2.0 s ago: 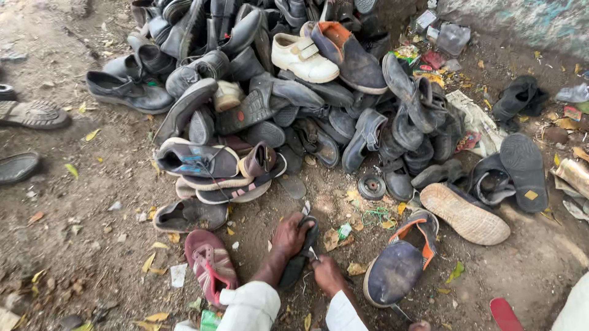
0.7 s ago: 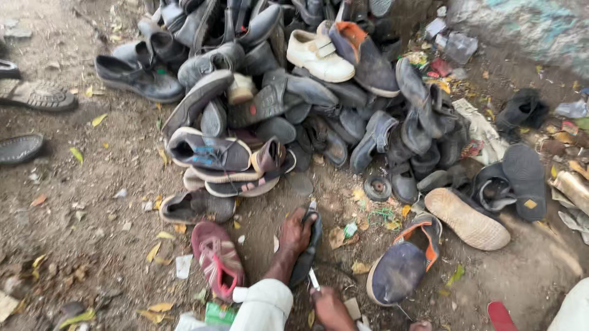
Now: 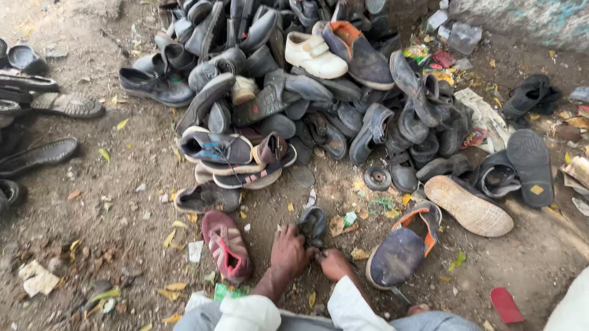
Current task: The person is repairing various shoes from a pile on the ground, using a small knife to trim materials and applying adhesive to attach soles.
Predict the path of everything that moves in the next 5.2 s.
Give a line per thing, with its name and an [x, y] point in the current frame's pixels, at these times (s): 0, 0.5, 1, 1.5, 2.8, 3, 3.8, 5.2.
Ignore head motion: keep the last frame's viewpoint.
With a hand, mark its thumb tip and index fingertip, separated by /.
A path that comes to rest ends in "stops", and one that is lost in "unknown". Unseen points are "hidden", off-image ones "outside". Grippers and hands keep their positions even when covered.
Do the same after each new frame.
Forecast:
small knife: [322, 253] [321, 249] [319, 244] [324, 257] [323, 247] [320, 247] [321, 265] [320, 255]
black shoe upper: [311, 230] [315, 227] [314, 220] [309, 219] [304, 216] [301, 214] [301, 218] [294, 227]
left hand: [316, 249]/[302, 240] [316, 245]/[306, 245] [309, 235]/[305, 236] [307, 231]/[305, 234] [307, 228]/[305, 230] [304, 229]/[305, 230] [302, 229]/[301, 232] [323, 241]/[314, 238]
right hand: [317, 254]/[321, 260] [320, 253]/[316, 259] [320, 247]/[318, 253] [325, 264]/[326, 273] [322, 252]/[324, 259] [324, 254]/[321, 264] [321, 268]/[322, 273] [325, 260]/[321, 269]

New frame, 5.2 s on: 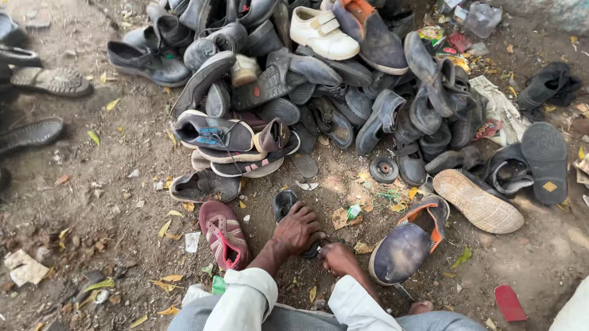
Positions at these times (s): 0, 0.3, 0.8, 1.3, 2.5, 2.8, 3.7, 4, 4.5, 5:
small knife: [320, 248] [316, 266] [319, 253] [322, 240] [305, 230] [303, 245] [308, 233] [310, 248] [329, 239] [301, 245]
black shoe upper: [294, 221] [291, 221] [293, 225] [283, 236] [290, 220] [291, 224] [276, 218] [273, 234] [273, 252] [271, 254]
left hand: [324, 236]/[315, 232] [323, 230]/[312, 230] [317, 211]/[306, 207] [315, 222]/[309, 217] [303, 205]/[296, 200] [293, 197]/[289, 196] [265, 183]/[262, 191] [260, 197]/[252, 201] [271, 218]/[269, 221] [277, 218]/[274, 216]
right hand: [325, 253]/[320, 262] [323, 269]/[324, 275] [323, 249]/[322, 251] [325, 244]/[324, 252] [310, 236]/[310, 238] [307, 251]/[307, 255] [312, 247]/[310, 252] [318, 242]/[311, 252] [339, 247]/[337, 250] [308, 253]/[305, 258]

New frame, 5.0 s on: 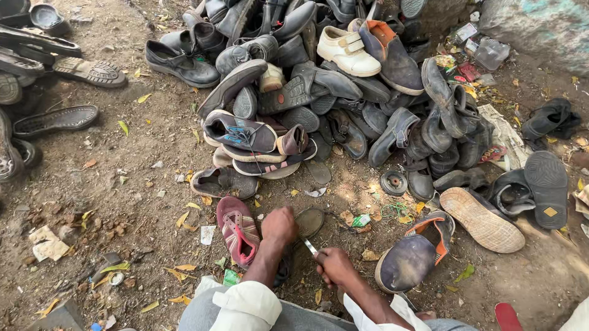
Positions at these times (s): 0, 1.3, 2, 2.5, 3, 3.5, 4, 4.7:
small knife: [311, 248] [315, 243] [350, 230] [379, 217] [414, 204] [452, 190] [449, 191] [431, 188]
black shoe upper: [283, 254] [213, 237] hidden hidden hidden hidden hidden hidden
dark shoe sole: [303, 231] [303, 231] [303, 231] [309, 220] hidden hidden hidden hidden
left hand: [291, 219]/[288, 218] [192, 199]/[197, 207] [246, 254]/[252, 242] [293, 240]/[283, 235] [263, 178]/[250, 156] [412, 229]/[401, 198] [382, 255]/[387, 238] [338, 297]/[348, 277]
right hand: [318, 256]/[314, 261] [320, 249]/[319, 253] [359, 238]/[357, 241] [387, 228]/[389, 229] [442, 213]/[440, 211] [452, 207]/[445, 211] [450, 207]/[443, 207] [433, 205]/[429, 203]

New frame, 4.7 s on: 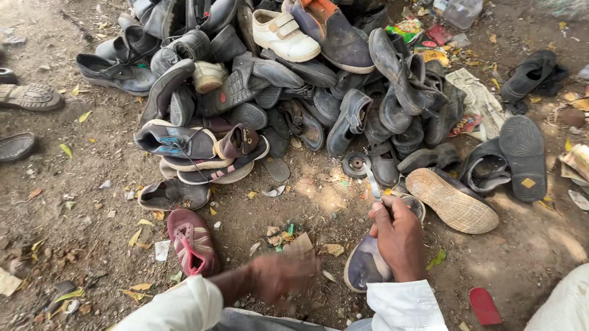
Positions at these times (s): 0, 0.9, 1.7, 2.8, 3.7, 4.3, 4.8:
small knife: [374, 186] [358, 189] [355, 191] [375, 179] [439, 182] [408, 181] [400, 175]
small round black wheel: [356, 165] [356, 165] [356, 165] [356, 165] [357, 165] [318, 198] [282, 168]
green and white wrapper scrap: [287, 234] [313, 224] hidden hidden hidden hidden hidden
small cardboard piece: [299, 246] [331, 256] hidden hidden hidden hidden hidden
left hand: [296, 308]/[311, 284] [346, 262]/[332, 231] [90, 249]/[95, 234] [199, 232]/[202, 222] [364, 178]/[358, 160] [317, 202]/[308, 198] [291, 157]/[283, 149]
right hand: [375, 205]/[375, 203] [363, 207]/[362, 203] [360, 212]/[360, 207] [375, 200]/[372, 203] [430, 196]/[420, 195] [404, 195]/[394, 196] [398, 192]/[389, 189]

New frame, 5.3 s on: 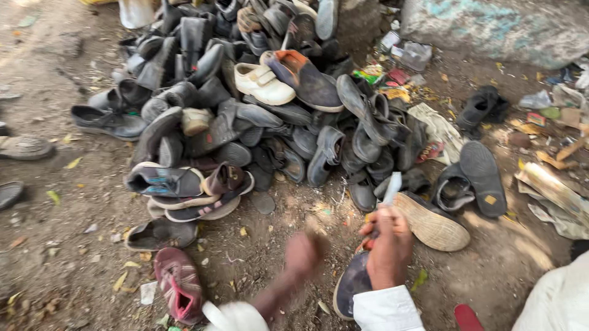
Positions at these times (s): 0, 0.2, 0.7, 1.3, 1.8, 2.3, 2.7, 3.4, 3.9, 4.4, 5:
small knife: [390, 193] [401, 200] [395, 195] [323, 210] [278, 251] [283, 259] [283, 262] [287, 265] [288, 266] [284, 262] hidden
navy slip-on shoe with orange lining: [359, 276] [355, 270] [281, 242] [281, 257] [275, 240] [269, 238] [271, 237] [274, 241] stops
left hand: [321, 241]/[315, 233] [363, 288]/[368, 269] [287, 274]/[269, 246] [255, 268]/[259, 250] [278, 264]/[271, 261] [278, 265]/[269, 263] [278, 264]/[273, 263] [276, 263]/[271, 267] [274, 263]/[270, 268] [274, 259]/[271, 262] [274, 252]/[270, 263]
right hand: [384, 208]/[377, 208] [396, 211]/[390, 210] [389, 209]/[381, 208] [326, 233]/[323, 227] [291, 268]/[296, 269] [289, 274]/[295, 275] [290, 262]/[295, 265] [290, 275]/[296, 280] [292, 277]/[296, 277] [288, 274]/[291, 272] [294, 278]/[298, 278]

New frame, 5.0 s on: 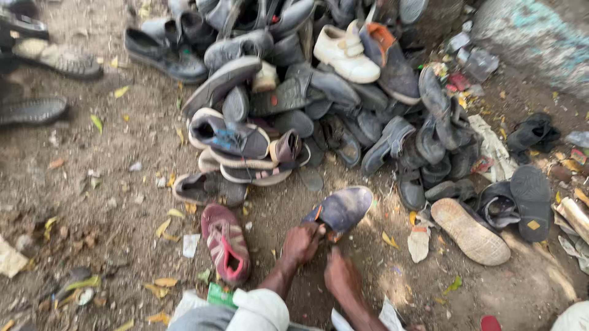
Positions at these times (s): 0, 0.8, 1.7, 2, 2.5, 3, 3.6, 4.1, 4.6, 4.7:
navy slip-on shoe with orange lining: [334, 215] [332, 209] [326, 204] [328, 202] [326, 201] [315, 197] [316, 196] [314, 196] [318, 201] [318, 200]
left hand: [323, 228]/[315, 237] [324, 225]/[316, 235] [324, 229]/[319, 227] [323, 246]/[321, 244] [328, 242]/[319, 240] [324, 225]/[314, 228] [323, 219]/[318, 222] [319, 215]/[314, 220] [326, 224]/[322, 229] [331, 237]/[328, 234]
right hand: [330, 255]/[333, 255] [323, 250]/[322, 248] [320, 264]/[321, 263] [320, 260]/[318, 263] [320, 261]/[321, 255] [323, 255]/[324, 256] [317, 266]/[321, 265] [311, 270]/[313, 273] [316, 268]/[311, 268] [317, 265]/[312, 265]

